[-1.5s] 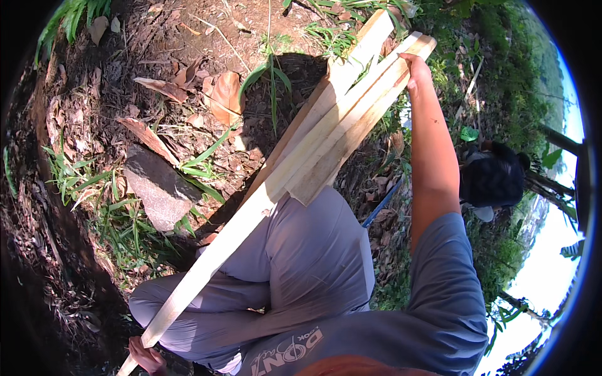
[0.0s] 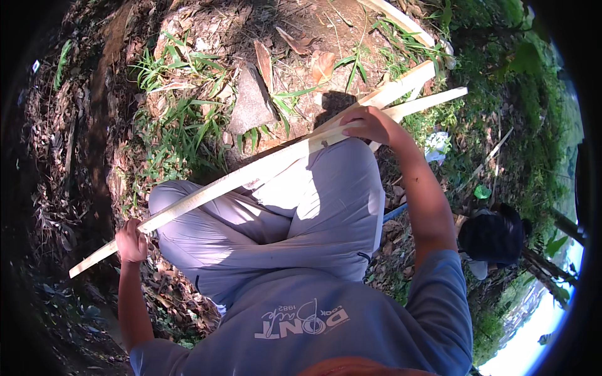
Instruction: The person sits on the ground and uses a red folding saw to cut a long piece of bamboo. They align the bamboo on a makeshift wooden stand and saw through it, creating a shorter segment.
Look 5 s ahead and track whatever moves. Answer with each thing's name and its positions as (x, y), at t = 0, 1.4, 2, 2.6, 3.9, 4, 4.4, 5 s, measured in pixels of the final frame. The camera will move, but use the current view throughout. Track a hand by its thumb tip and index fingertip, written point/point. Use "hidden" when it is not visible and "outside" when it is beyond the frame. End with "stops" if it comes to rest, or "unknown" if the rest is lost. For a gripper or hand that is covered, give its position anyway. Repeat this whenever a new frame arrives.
long pale bamboo strip: (277, 160) (236, 167) (283, 154) (260, 160) (309, 153) (313, 152) (297, 155) (248, 165)
left hand: (141, 236)/(137, 223) (166, 197)/(167, 182) (161, 191)/(163, 181) (164, 191)/(165, 185) (154, 199)/(156, 184) (154, 199)/(156, 184) (155, 198)/(156, 183) (164, 195)/(163, 182)
right hand: (348, 134)/(346, 126) (393, 133)/(392, 128) (387, 133)/(385, 126) (389, 133)/(390, 132) (378, 150)/(380, 136) (379, 150)/(381, 136) (383, 148)/(384, 135) (390, 136)/(389, 130)

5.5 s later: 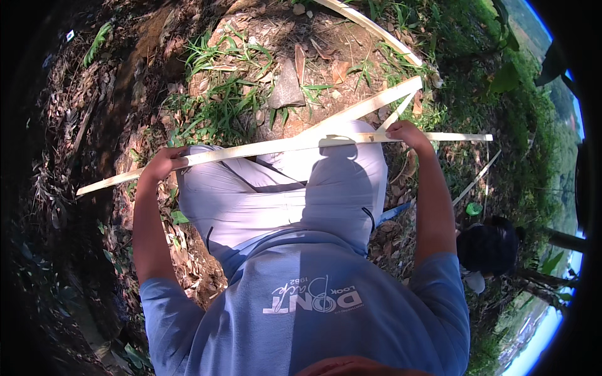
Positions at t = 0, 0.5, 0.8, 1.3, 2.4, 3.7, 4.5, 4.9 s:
long pale bamboo strip: (287, 145) (297, 143) (300, 141) (301, 141) (295, 142) (264, 146) (303, 143) (300, 143)
left hand: (185, 160)/(187, 145) (185, 159)/(183, 133) (187, 158)/(188, 136) (186, 161)/(185, 136) (185, 164)/(185, 138) (233, 151)/(212, 133) (223, 159)/(212, 136) (226, 160)/(213, 137)
right hand: (390, 136)/(391, 136) (388, 137)/(388, 135) (390, 131)/(390, 115) (385, 137)/(385, 114) (345, 153)/(369, 118) (352, 151)/(369, 120) (346, 155)/(365, 122) (348, 155)/(363, 121)

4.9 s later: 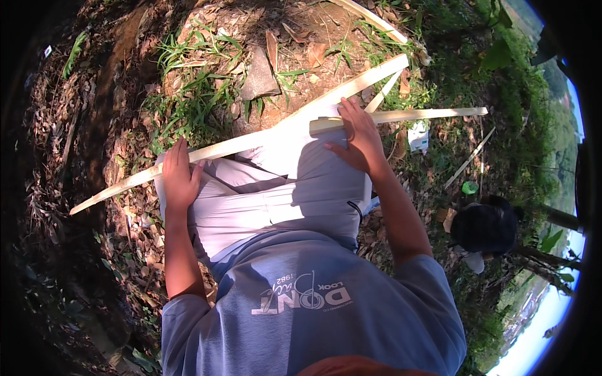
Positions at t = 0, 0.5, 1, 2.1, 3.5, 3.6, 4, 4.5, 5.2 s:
long pale bamboo strip: (275, 135) (271, 135) (274, 136) (277, 135) (246, 142) (246, 141) (258, 139) (266, 138) (263, 138)
left hand: (201, 161)/(184, 140) (203, 160)/(184, 139) (203, 160)/(185, 140) (201, 161)/(185, 142) (243, 155)/(209, 128) (242, 155)/(209, 128) (234, 156)/(209, 131) stops
right hand: (328, 143)/(342, 106) (327, 140)/(343, 104) (326, 142)/(344, 105) (292, 147)/(314, 103) (305, 142)/(316, 104) (304, 142)/(317, 104) (297, 147)/(314, 106) (292, 146)/(311, 104) (260, 150)/(283, 106)

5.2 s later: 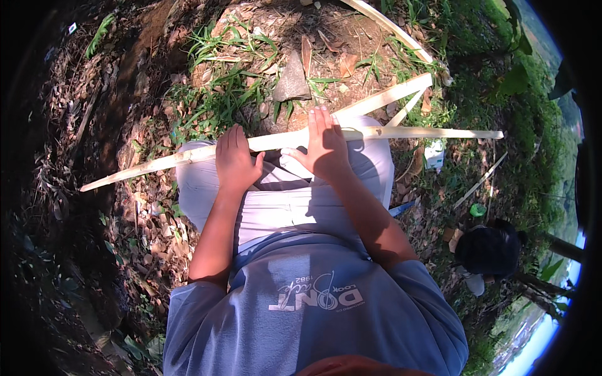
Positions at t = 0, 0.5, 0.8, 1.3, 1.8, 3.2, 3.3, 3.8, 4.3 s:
left hand: (262, 153)/(243, 127) (263, 153)/(243, 126) (278, 154)/(259, 122) (287, 151)/(274, 118) (286, 153)/(273, 120) (292, 146)/(277, 122) stops
right hand: (289, 150)/(317, 111) (294, 153)/(316, 115) (296, 153)/(316, 116) (303, 154)/(316, 116) (303, 153)/(315, 117) (303, 144)/(316, 118) stops

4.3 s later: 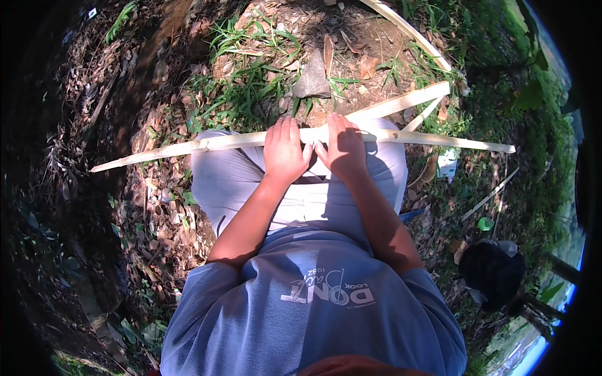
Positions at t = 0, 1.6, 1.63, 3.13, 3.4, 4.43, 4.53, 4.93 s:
long pale bamboo strip: (313, 135) (340, 129) (343, 129) (356, 130) (359, 131) (355, 134) stops
red-handled saw: (409, 216) (409, 216) (403, 227) (510, 216) (461, 132) (394, 112) (391, 111) (398, 114)
left hand: (308, 142)/(293, 118) (297, 136)/(282, 130) (300, 136)/(285, 130) (350, 145)/(327, 143) (366, 140)/(342, 142) (362, 140)/(339, 141) stops
right hand: (317, 142)/(332, 116) (417, 195)/(425, 197) (408, 209)/(412, 212) (501, 251)/(494, 254) (468, 201)/(454, 211) (395, 156)/(388, 168) (393, 153)/(386, 164) (393, 154)/(389, 143)

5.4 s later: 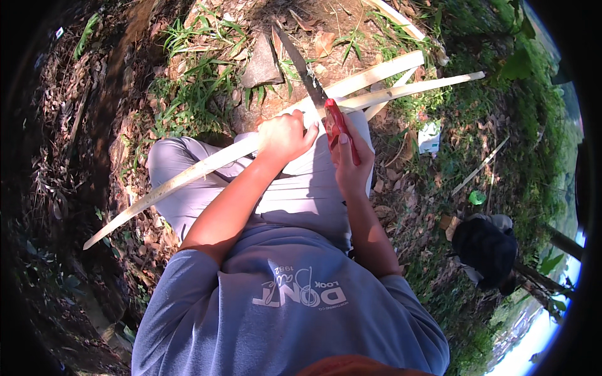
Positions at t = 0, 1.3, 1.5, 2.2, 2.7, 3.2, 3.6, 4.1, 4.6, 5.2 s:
long pale bamboo strip: (307, 115) (309, 121) (305, 117) (287, 117) (261, 84) (261, 120) (262, 117) (268, 115) (269, 115) (263, 102)
red-handled saw: (318, 94) (320, 103) (328, 124) (379, 107) (388, 108) (281, 92) (253, 89) (254, 86) (255, 94) (271, 114)
left hand: (314, 125)/(293, 127) (295, 130)/(293, 126) (294, 127)/(292, 125) (283, 138)/(272, 136) (244, 105)/(232, 95) (244, 140)/(236, 129) (251, 135)/(240, 123) (260, 131)/(252, 127) (261, 130)/(253, 127) (251, 123)/(242, 121)
right hand: (341, 136)/(341, 116) (345, 146)/(345, 130) (357, 173)/(357, 156) (411, 175)/(414, 152) (413, 179)/(418, 155) (332, 143)/(328, 129) (291, 113)/(286, 105) (290, 110)/(285, 99) (294, 120)/(290, 108) (318, 169)/(318, 145)

